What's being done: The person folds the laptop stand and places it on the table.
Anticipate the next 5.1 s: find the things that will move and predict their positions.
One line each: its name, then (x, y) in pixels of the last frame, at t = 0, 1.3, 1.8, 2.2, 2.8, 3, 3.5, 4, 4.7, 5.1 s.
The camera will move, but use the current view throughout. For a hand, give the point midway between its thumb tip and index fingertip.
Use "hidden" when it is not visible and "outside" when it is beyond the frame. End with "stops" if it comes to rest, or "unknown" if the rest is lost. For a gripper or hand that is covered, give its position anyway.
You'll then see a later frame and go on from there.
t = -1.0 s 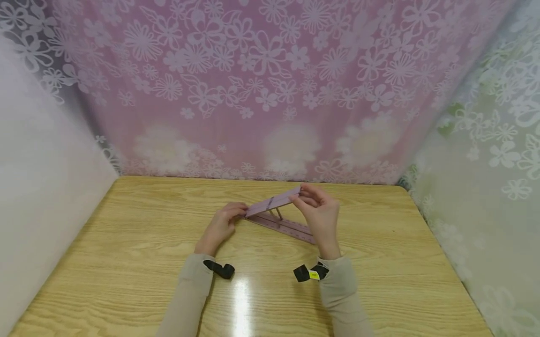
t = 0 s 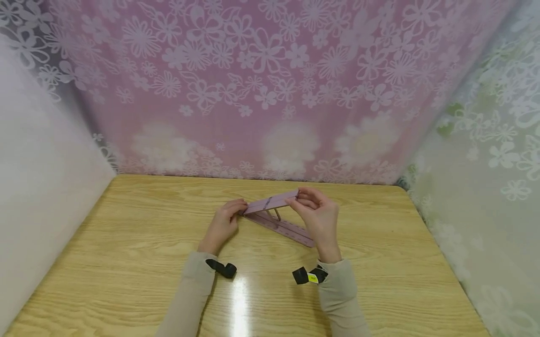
left hand: (249, 208) (264, 208) (271, 210) stops
right hand: (298, 195) (313, 202) (306, 210) (304, 215) (295, 228) (294, 229) (294, 231) (293, 231) (292, 234) (290, 237)

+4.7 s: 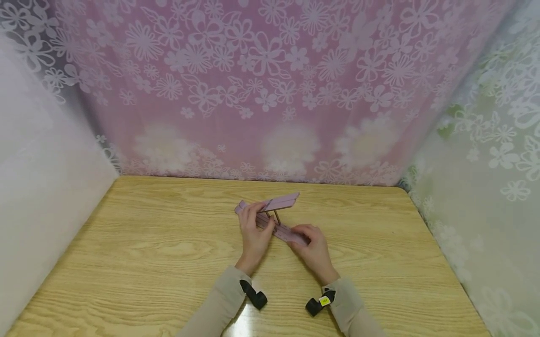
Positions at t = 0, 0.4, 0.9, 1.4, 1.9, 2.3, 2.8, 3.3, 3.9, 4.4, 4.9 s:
right hand: (295, 235) (294, 239) (292, 241) (288, 243) (282, 247) (280, 249) (278, 252) (274, 255) (274, 253) (276, 252) (279, 252)

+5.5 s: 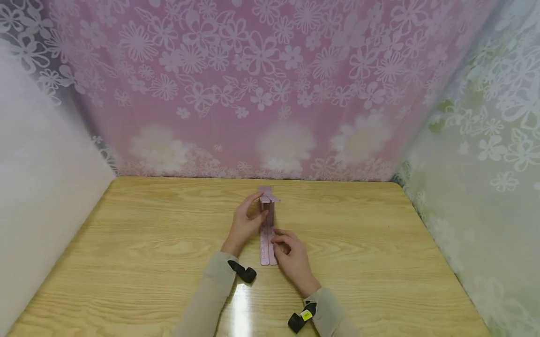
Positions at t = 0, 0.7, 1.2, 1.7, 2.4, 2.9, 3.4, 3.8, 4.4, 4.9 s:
left hand: (271, 203) (268, 201) (263, 202) (264, 207) (271, 214) stops
right hand: (279, 243) (285, 234) (293, 220) (289, 205) (280, 209) stops

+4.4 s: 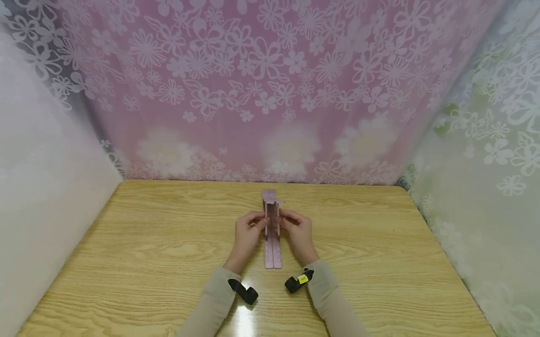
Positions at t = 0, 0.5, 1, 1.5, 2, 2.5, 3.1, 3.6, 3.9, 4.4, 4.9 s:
left hand: (275, 216) (274, 216) (276, 215) (277, 218) (277, 215) (276, 212) (275, 218) (275, 231) (274, 237) (273, 246) (272, 248)
right hand: (283, 213) (285, 210) (288, 209) (286, 209) (286, 209) (287, 208) (286, 211) (288, 218) (286, 225) (284, 232) (284, 235)

